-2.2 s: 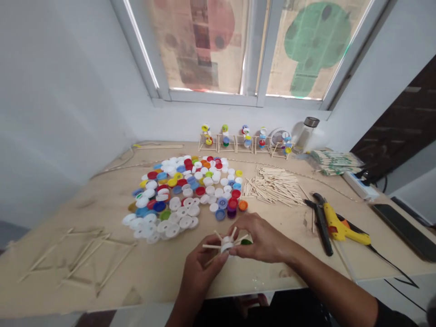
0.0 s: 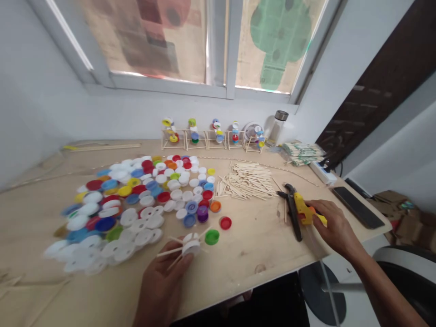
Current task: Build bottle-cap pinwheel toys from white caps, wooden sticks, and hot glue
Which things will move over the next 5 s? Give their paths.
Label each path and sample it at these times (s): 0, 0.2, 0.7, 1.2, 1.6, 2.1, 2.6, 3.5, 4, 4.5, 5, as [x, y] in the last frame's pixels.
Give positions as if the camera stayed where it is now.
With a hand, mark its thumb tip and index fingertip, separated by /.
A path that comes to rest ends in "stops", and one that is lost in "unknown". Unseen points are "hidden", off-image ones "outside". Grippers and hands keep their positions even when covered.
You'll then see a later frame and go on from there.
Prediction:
yellow hot glue gun: [305, 212] [305, 210] [304, 210] [318, 195] [260, 246] [246, 259] [239, 263] [241, 262] [243, 260] [244, 260] [246, 259]
left hand: [193, 252]/[186, 246] [196, 252]/[191, 244] [198, 253]/[191, 246] [202, 252]/[194, 247] [200, 254]/[196, 245] stops
right hand: [314, 216]/[305, 205] [321, 226]/[309, 211] [315, 218]/[308, 207] [309, 196]/[309, 196] [255, 260]/[250, 248] [242, 266]/[245, 272] [236, 266]/[244, 271] [236, 266]/[246, 271] [237, 265]/[246, 270] [238, 262]/[250, 270] [240, 262]/[251, 269]

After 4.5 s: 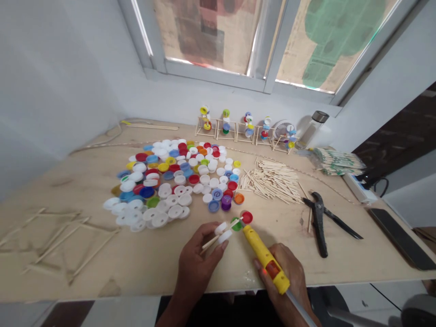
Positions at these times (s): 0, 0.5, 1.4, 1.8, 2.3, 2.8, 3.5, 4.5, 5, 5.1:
yellow hot glue gun: [267, 260] [269, 258] [328, 233] [331, 220] [331, 226] stops
red bottle cap: [247, 217] [247, 217] [247, 217] [247, 217] [247, 217] [247, 217] [253, 213] [238, 230] stops
left hand: [225, 240]/[220, 231] [226, 240]/[221, 230] [223, 238]/[215, 231] [225, 240]/[215, 232] [221, 238]/[215, 230] [216, 242]/[209, 233] [216, 244]/[212, 233] [219, 246]/[218, 235] [221, 249]/[219, 236] [222, 250]/[220, 237]
right hand: [257, 259]/[268, 271] [260, 260]/[269, 270] [323, 239]/[322, 231] [337, 228]/[333, 221] [343, 241]/[340, 224] [275, 233]/[270, 219] [255, 220]/[250, 210] [237, 239]/[233, 230] stops

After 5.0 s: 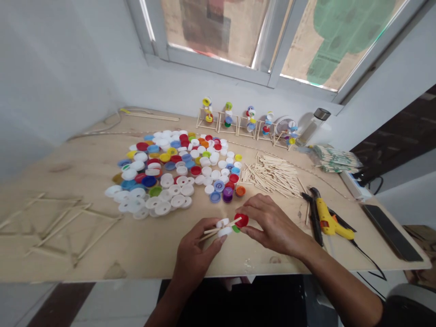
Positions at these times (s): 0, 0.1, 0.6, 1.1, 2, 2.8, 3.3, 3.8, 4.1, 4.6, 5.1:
white cap wheel with stick spokes: [224, 227] [224, 227] [231, 235] [224, 236] [216, 229] [218, 219] [220, 222] [222, 223] [220, 223] stops
yellow hot glue gun: [329, 221] [329, 221] [329, 221] [329, 221] [329, 221] [328, 216] [324, 218] [341, 211] [297, 226] [267, 234] [265, 238]
red bottle cap: [241, 220] [241, 219] [251, 232] [242, 237] [234, 231] [236, 224] [239, 226] [239, 224] [237, 220] [233, 216] [232, 216]
orange bottle cap: [240, 191] [240, 191] [240, 191] [240, 191] [242, 192] [251, 215] stops
left hand: [223, 237]/[222, 225] [224, 237]/[223, 226] [225, 243]/[223, 217] [223, 246]/[220, 230] [216, 237]/[210, 226] [217, 223]/[213, 221] [220, 224]/[216, 223] [222, 228]/[214, 218] stops
right hand: [241, 228]/[236, 219] [242, 229]/[236, 216] [232, 247]/[230, 231] [224, 250]/[224, 233] [243, 199]/[241, 190] [330, 224]/[323, 210] [333, 229]/[327, 216] [333, 216]/[326, 212] [289, 233]/[281, 231] [260, 246]/[257, 249] [258, 246]/[257, 254]

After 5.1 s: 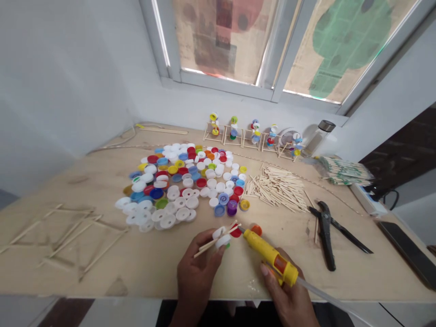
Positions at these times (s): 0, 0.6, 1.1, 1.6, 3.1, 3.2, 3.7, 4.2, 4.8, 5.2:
yellow hot glue gun: [271, 257] [270, 257] [270, 258] [270, 258] [341, 218] [339, 222] [339, 231] [341, 234] stops
orange bottle cap: [256, 230] [256, 230] [256, 230] [256, 230] [256, 230] [256, 230] [256, 230] [257, 231] [254, 222] [245, 227]
right hand: [263, 266]/[263, 275] [261, 270]/[266, 281] [261, 270]/[263, 275] [261, 267]/[261, 267] [341, 226]/[339, 219] [342, 229]/[339, 222] [352, 240]/[343, 222] [260, 242]/[256, 225] [256, 231]/[249, 219] [247, 237]/[237, 224]

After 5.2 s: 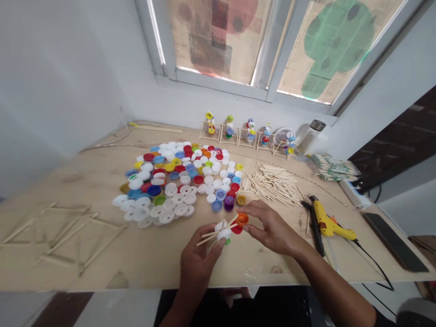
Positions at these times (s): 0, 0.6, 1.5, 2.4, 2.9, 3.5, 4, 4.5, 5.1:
white cap wheel with stick spokes: [223, 231] [224, 232] [228, 242] [220, 237] [216, 236] [216, 241] [219, 237] [218, 235] [216, 235]
red bottle cap: [236, 228] [237, 234] [233, 261] [227, 253] [225, 250] [226, 255] [228, 253] [229, 248] [226, 248]
orange bottle cap: [242, 219] [241, 223] hidden [236, 241] [234, 239] [234, 242] [236, 241] [235, 236] [233, 236]
yellow bottle cap: [241, 200] [241, 200] [241, 200] [241, 200] [242, 201] [252, 215] [253, 224] stops
left hand: [225, 239]/[218, 228] [226, 239]/[220, 229] [228, 245]/[223, 232] [220, 243]/[219, 239] [218, 242]/[216, 235] [217, 245]/[215, 243] [222, 243]/[217, 240] [222, 240]/[217, 236] [217, 239]/[213, 236]
right hand: [243, 228]/[234, 216] [242, 232]/[234, 227] [231, 249]/[226, 226] [250, 211]/[244, 205] [240, 206]/[240, 197] [253, 223]/[250, 213] [254, 233]/[251, 218] [339, 235]/[330, 221] [332, 229]/[329, 219]

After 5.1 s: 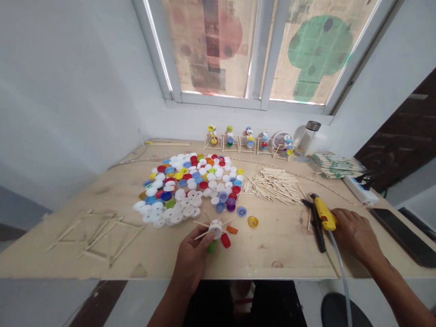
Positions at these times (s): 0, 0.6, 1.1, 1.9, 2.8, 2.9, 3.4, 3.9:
yellow hot glue gun: [325, 214] [291, 200] [259, 230] [252, 236] stops
red bottle cap: [225, 240] [226, 230] [224, 225] stops
orange bottle cap: [232, 230] [230, 219] [228, 216] stops
left hand: [216, 231]/[214, 231] [218, 228]/[213, 221] stops
right hand: [334, 225]/[331, 215] [283, 206]/[279, 207] [253, 242]/[251, 235] [247, 244]/[247, 245] [246, 244]/[249, 249] stops

